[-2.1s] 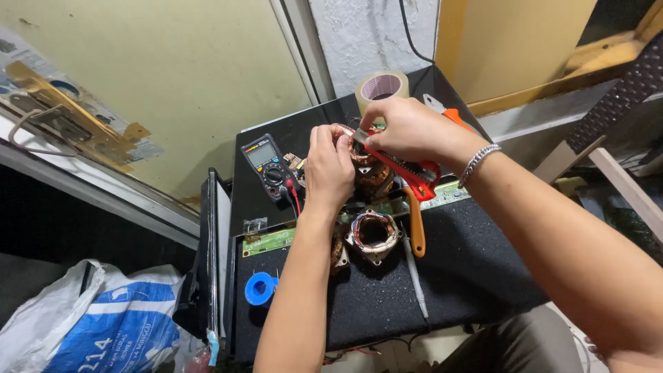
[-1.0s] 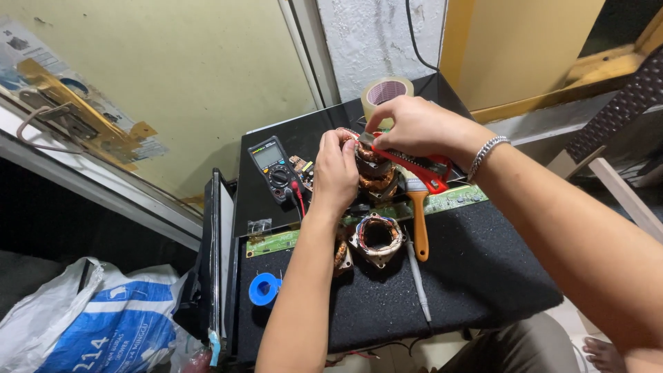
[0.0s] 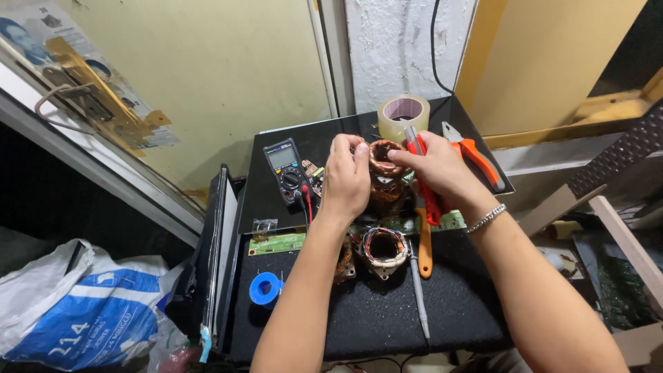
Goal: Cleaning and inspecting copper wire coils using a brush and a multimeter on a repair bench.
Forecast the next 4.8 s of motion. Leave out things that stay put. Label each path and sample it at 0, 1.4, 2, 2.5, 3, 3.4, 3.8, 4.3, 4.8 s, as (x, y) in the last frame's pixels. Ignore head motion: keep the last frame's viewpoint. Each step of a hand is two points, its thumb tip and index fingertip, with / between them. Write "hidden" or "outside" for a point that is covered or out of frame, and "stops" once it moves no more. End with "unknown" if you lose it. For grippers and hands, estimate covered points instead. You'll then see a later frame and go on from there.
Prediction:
red utility knife: (424, 176) (402, 173) (401, 172) (388, 161) (376, 184) (370, 194) (364, 196) (366, 190) (368, 183)
motor stator with reddish copper coil: (386, 161) (350, 173) (356, 182) (356, 184) (355, 179) (355, 178) stops
left hand: (361, 147)/(361, 148) (323, 151)/(323, 154) (335, 171)/(335, 174) (339, 186)/(330, 182) (339, 187)/(340, 189) stops
right hand: (390, 157)/(402, 155) (393, 186)/(402, 144) (396, 188)/(405, 154) (390, 176)/(381, 135) (380, 196)/(370, 177) (374, 201)/(356, 181) (374, 205)/(353, 183) (371, 200)/(348, 180) (376, 200)/(352, 179)

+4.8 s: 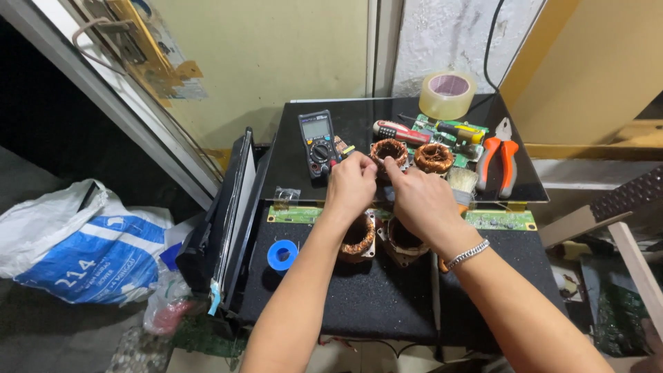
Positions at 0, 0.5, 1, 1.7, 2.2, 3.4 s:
left hand: (370, 167)/(371, 170) (369, 171)/(372, 174) (369, 174)/(372, 182) (370, 175)/(367, 180) (368, 177)/(367, 181) (399, 177)/(405, 163)
right hand: (409, 186)/(387, 161) (402, 172)/(399, 148) (392, 174)/(395, 153) (401, 172)/(398, 159) (397, 181)/(382, 162) (455, 156)/(464, 151)

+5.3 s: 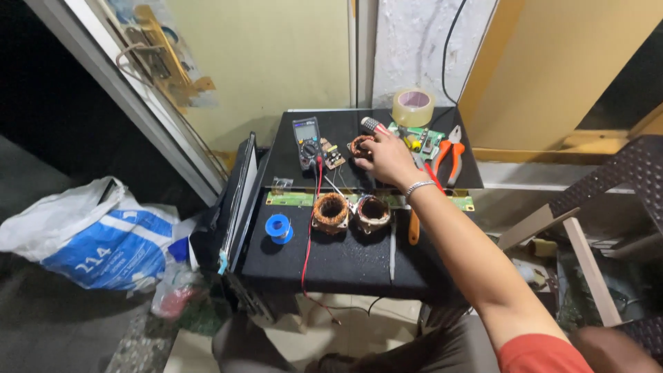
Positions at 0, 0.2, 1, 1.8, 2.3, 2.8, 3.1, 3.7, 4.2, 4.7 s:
motor stator with reddish copper coil: (362, 148) (362, 145) (373, 132) (357, 123) (353, 118) (355, 118) (350, 116) (358, 117) (369, 118) (354, 119)
right hand: (359, 158)/(363, 145) (355, 163)/(364, 148) (386, 101)/(369, 123) (374, 124)/(377, 127) (370, 119)/(375, 134) (384, 109)/(378, 106) (355, 127)/(359, 108) (366, 123)/(377, 108) (383, 113)/(385, 117) (377, 109)/(371, 118)

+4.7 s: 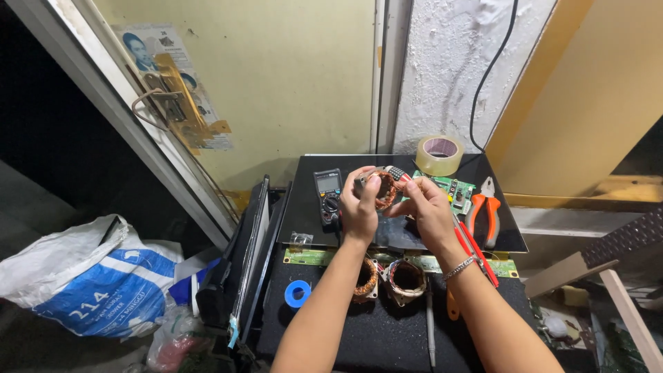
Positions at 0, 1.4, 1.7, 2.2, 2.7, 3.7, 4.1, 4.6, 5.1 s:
red utility knife: (474, 252) (474, 252) (474, 252) (475, 251) (454, 237) (460, 237) (454, 205) (439, 208) (444, 212)
motor stator with reddish copper coil: (381, 190) (392, 226) (394, 225) stops
left hand: (381, 175)/(377, 168) (386, 209)/(383, 208) (385, 209)/(380, 210) (384, 207)/(378, 210) (384, 207)/(379, 210) (386, 206)/(385, 204) stops
right hand: (408, 180)/(401, 189) (464, 220)/(469, 211) (455, 225)/(457, 223) (456, 209)/(459, 213) (426, 191)/(426, 186) (427, 195)/(425, 199) (412, 207)/(415, 199) (403, 216)/(411, 208) (401, 212)/(403, 204)

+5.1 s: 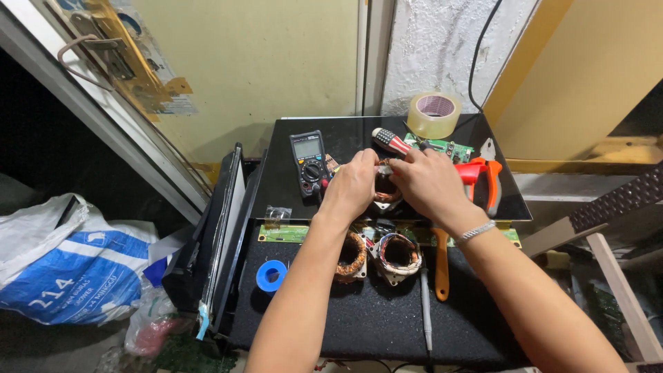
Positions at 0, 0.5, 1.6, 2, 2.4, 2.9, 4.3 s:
red utility knife: (448, 171) (474, 173) (444, 177) (443, 179) (446, 182) (442, 178) (435, 181)
left hand: (375, 169)/(376, 165) (371, 165)/(373, 157) (382, 163)/(379, 162) (382, 161)/(379, 161) (368, 158)/(365, 160) stops
right hand: (391, 177)/(393, 168) (418, 166)/(420, 158) (392, 184)/(397, 175) (390, 178)/(398, 170) (394, 181)/(401, 174) (386, 183)/(393, 173) (377, 178)/(386, 171)

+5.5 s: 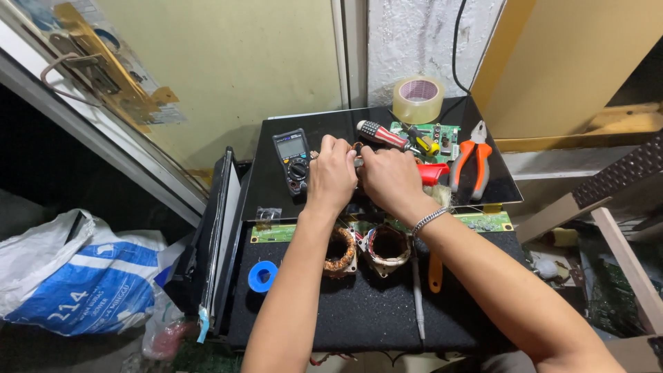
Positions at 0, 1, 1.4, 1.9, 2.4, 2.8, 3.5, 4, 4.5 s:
red utility knife: (416, 172) (420, 171) (430, 165) (406, 141) (471, 142) (449, 177) (462, 201) stops
motor stator with reddish copper coil: (358, 174) (362, 174) (364, 173) (364, 173) (365, 172) (363, 165) (387, 160) stops
left hand: (352, 151)/(350, 155) (360, 149)/(357, 154) (326, 131)/(326, 136) (366, 147)/(370, 145) (382, 194)/(351, 156) (375, 190)/(352, 154) (404, 178)/(380, 132) (376, 146)/(371, 142) (373, 133)/(372, 138)
right hand: (363, 167)/(369, 163) (366, 162)/(373, 161) (374, 154)/(381, 150) (396, 141)/(392, 134) (453, 109)/(456, 106) (427, 144)/(447, 116) (403, 143)/(403, 132) (397, 144)/(399, 136) (398, 144)/(397, 139)

